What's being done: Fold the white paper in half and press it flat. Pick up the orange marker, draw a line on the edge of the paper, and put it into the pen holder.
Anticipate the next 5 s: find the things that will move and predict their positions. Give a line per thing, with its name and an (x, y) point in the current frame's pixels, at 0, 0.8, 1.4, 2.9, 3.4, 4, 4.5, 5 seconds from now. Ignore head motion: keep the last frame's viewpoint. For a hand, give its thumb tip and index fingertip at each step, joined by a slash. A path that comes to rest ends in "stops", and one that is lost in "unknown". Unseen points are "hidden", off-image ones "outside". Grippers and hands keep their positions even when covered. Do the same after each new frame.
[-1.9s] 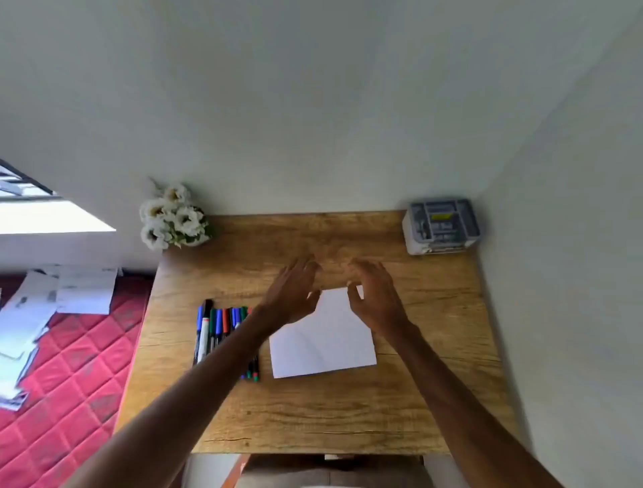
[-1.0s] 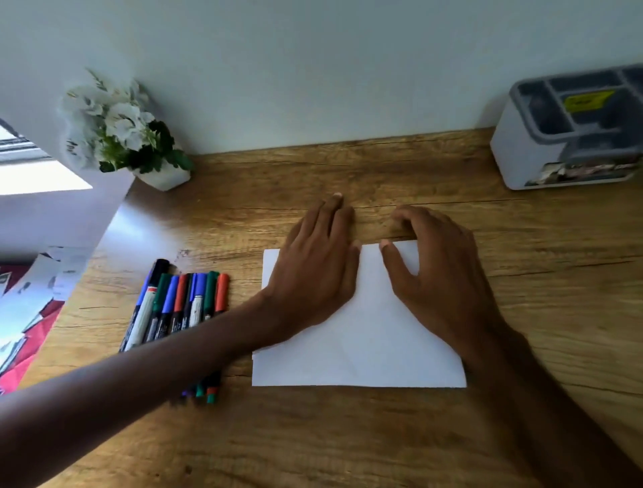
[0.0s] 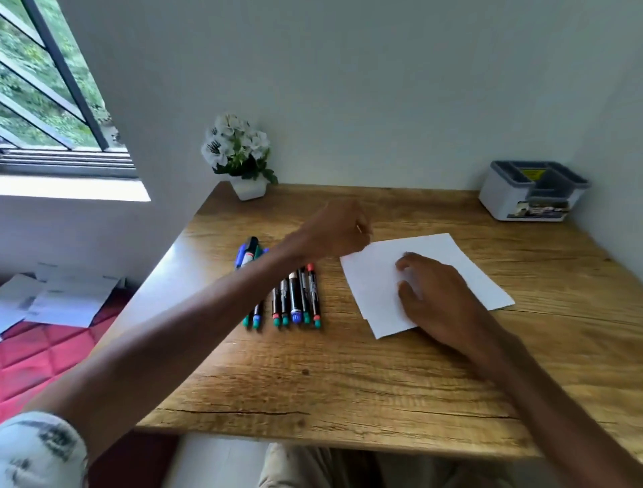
folded white paper: (422, 282) (452, 298) stops
orange marker: (313, 296) (317, 289) (359, 263) (432, 248) (450, 254) (446, 283) (439, 283) (436, 287)
orange marker cap: (310, 268) (311, 256) (352, 222) (356, 232) (365, 260) (375, 267) (376, 274) (375, 273)
left hand: (361, 234)/(369, 239) (306, 186)/(300, 206) (341, 211)/(344, 214) (346, 238)/(350, 235) (373, 283)/(378, 251) (385, 293)/(397, 257) (384, 293)/(393, 267) (382, 291)/(391, 264)
right hand: (401, 280)/(398, 259) (305, 264)/(315, 261) (344, 219)/(350, 236) (429, 230)/(412, 220) (416, 232)/(400, 235) (394, 280)/(390, 279) (382, 281)/(380, 282) (381, 285)/(378, 284)

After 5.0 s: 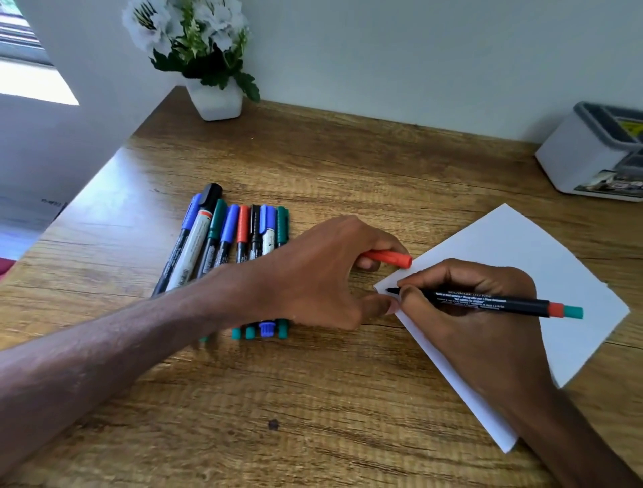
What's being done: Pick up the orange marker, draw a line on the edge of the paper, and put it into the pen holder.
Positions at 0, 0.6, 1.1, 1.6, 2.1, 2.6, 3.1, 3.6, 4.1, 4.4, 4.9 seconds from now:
orange marker: (486, 303) (488, 299) (492, 296) (494, 293) (549, 280) (552, 268) (531, 270) (520, 267) (496, 261) (494, 250) (576, 206)
orange marker cap: (390, 259) (389, 258) (389, 259) (389, 259) (389, 259) (387, 212) (403, 217) (412, 228) (423, 234) (428, 225) (573, 153)
left hand: (402, 298)/(418, 254) (402, 299)/(418, 254) (402, 301)/(418, 253) (400, 301)/(419, 253) (400, 301)/(420, 252) (376, 197)/(398, 227) (386, 214)/(411, 219) (392, 223)/(420, 210) (407, 228)/(424, 217) (420, 223)/(435, 210) (590, 148)/(586, 141)
right hand: (402, 289)/(398, 289) (405, 285)/(400, 284) (412, 280)/(407, 280) (419, 277)/(412, 279) (469, 255)/(462, 260) (488, 236)/(472, 227) (489, 240)/(466, 234) (494, 246)/(460, 232) (466, 253)/(455, 252) (478, 244)/(465, 234) (580, 212)/(575, 193)

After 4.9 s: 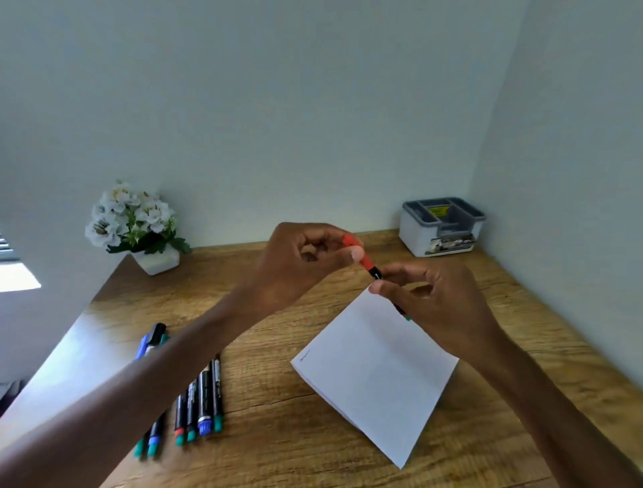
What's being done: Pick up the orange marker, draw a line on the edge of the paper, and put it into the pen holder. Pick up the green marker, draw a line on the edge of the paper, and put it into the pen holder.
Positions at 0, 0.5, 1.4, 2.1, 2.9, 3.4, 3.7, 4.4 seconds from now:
orange marker: (378, 278) (442, 217) (428, 211) stops
orange marker cap: (358, 253) (454, 193) (432, 198) (428, 207) stops
green marker: (217, 382) (217, 382) (217, 382) (217, 382) (203, 381) (225, 377) (256, 321) (319, 304)
green marker cap: (207, 336) (207, 336) (207, 336) (207, 336) (202, 339) (222, 338) (236, 295) (296, 297)
left hand: (356, 252)/(357, 247) (351, 273)/(351, 269) (354, 274)/(352, 265) (292, 272)/(293, 273) (211, 266)/(215, 267) (232, 272)/(236, 273) (244, 263)/(250, 268) (284, 305)/(288, 287)
right hand: (375, 282)/(372, 272) (434, 223)/(463, 173) (420, 213)/(438, 179) (286, 319)/(285, 316) (203, 350)/(210, 345) (217, 356)/(233, 344) (240, 298)/(246, 315) (301, 308)/(291, 290)

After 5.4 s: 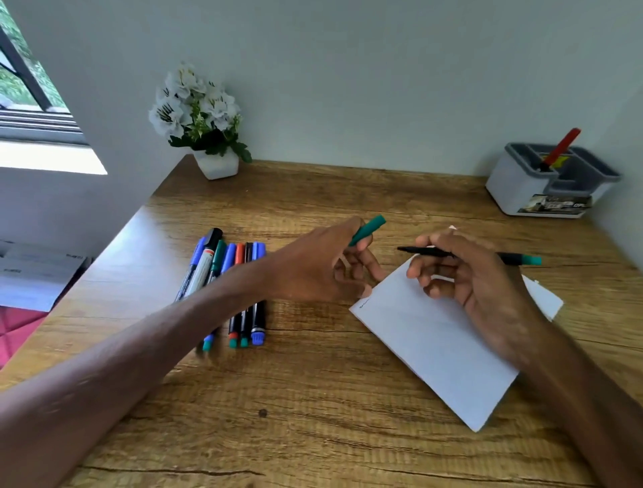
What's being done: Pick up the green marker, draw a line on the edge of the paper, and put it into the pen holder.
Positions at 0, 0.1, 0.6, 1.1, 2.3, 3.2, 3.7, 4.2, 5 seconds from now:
green marker: (470, 256) (471, 271) (462, 303) (458, 310) (456, 306) (471, 295) (498, 279) (482, 275) (459, 266)
green marker cap: (368, 229) (371, 234) (380, 241) (379, 239) (379, 240) (379, 242) (388, 230) (391, 249) (400, 254)
left hand: (371, 290)/(363, 255) (375, 297)/(370, 258) (377, 314)/(376, 262) (376, 315)/(373, 260) (376, 318)/(373, 262) (372, 322)/(376, 269) (372, 228)/(381, 259) (387, 252)/(399, 240) (401, 254)/(411, 253)
right hand: (436, 234)/(416, 246) (433, 253)/(409, 262) (407, 311)/(400, 306) (393, 313)/(391, 314) (398, 309)/(390, 308) (415, 292)/(408, 293) (464, 260)/(438, 246) (461, 265)/(447, 260) (426, 268)/(429, 255)

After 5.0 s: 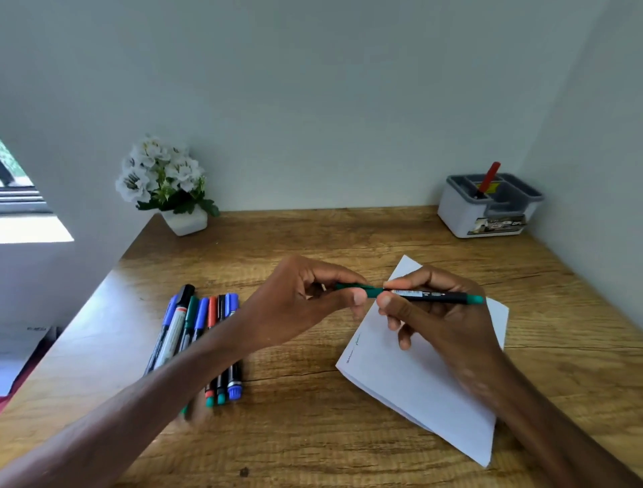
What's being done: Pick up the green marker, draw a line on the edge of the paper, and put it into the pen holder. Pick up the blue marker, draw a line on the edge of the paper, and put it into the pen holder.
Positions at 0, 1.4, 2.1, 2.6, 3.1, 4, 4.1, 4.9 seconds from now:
green marker: (414, 295) (521, 163) (492, 188) stops
green marker cap: (362, 290) (545, 140) (500, 183) (494, 186) stops
blue permanent marker: (235, 367) (235, 367) (235, 367) (235, 367) (235, 367) (244, 344) (245, 344) (355, 278)
blue marker cap: (231, 303) (231, 303) (231, 303) (231, 303) (231, 303) (247, 301) (247, 301) (326, 268)
left hand: (362, 291)/(371, 288) (384, 247)/(382, 255) (381, 249)/(387, 247) (374, 256)/(370, 257) (298, 254)/(303, 255) (263, 263)/(270, 263) (263, 263)/(270, 264) (312, 270)/(317, 256)
right hand: (385, 301)/(387, 288) (530, 154)/(545, 134) (503, 187)/(513, 172) (446, 212)/(452, 208) (284, 333)/(284, 326) (239, 322)/(249, 317) (228, 330)/(246, 312) (351, 288)/(340, 268)

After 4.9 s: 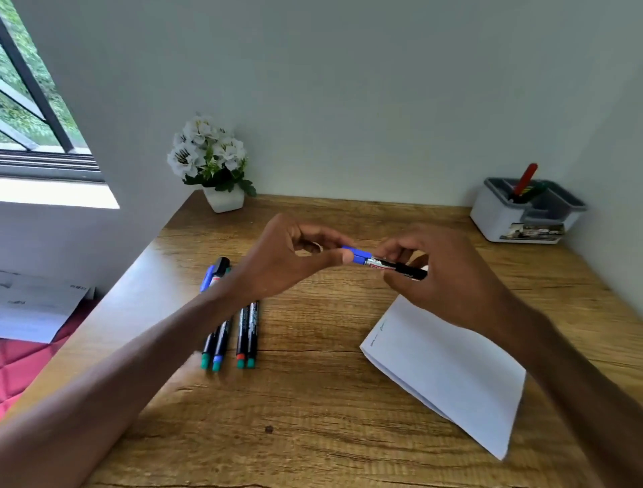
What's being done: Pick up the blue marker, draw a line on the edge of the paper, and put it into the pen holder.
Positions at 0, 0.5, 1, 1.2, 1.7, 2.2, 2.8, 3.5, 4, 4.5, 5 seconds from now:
blue permanent marker: (387, 265) (418, 272) (416, 281) (427, 280) (444, 243) (425, 280) (449, 324) (435, 314) (431, 314) (434, 313) (434, 309)
blue marker cap: (356, 256) (384, 267) (379, 274) (370, 267) (362, 261) (358, 272) (368, 282) stops
left hand: (345, 254)/(350, 242) (379, 270)/(382, 251) (372, 273)/(371, 255) (369, 268)/(365, 255) (364, 270)/(362, 253) (372, 291)/(356, 292) (387, 345)/(377, 290) (390, 346)/(374, 296) stops
right hand: (381, 275)/(372, 256) (392, 279)/(391, 258) (384, 281)/(379, 263) (405, 271)/(398, 265) (421, 258)/(409, 231) (399, 269)/(389, 267) (411, 329)/(404, 310) (400, 328)/(393, 326) (394, 329)/(390, 324) (393, 327)/(392, 323) (395, 322)/(393, 320)

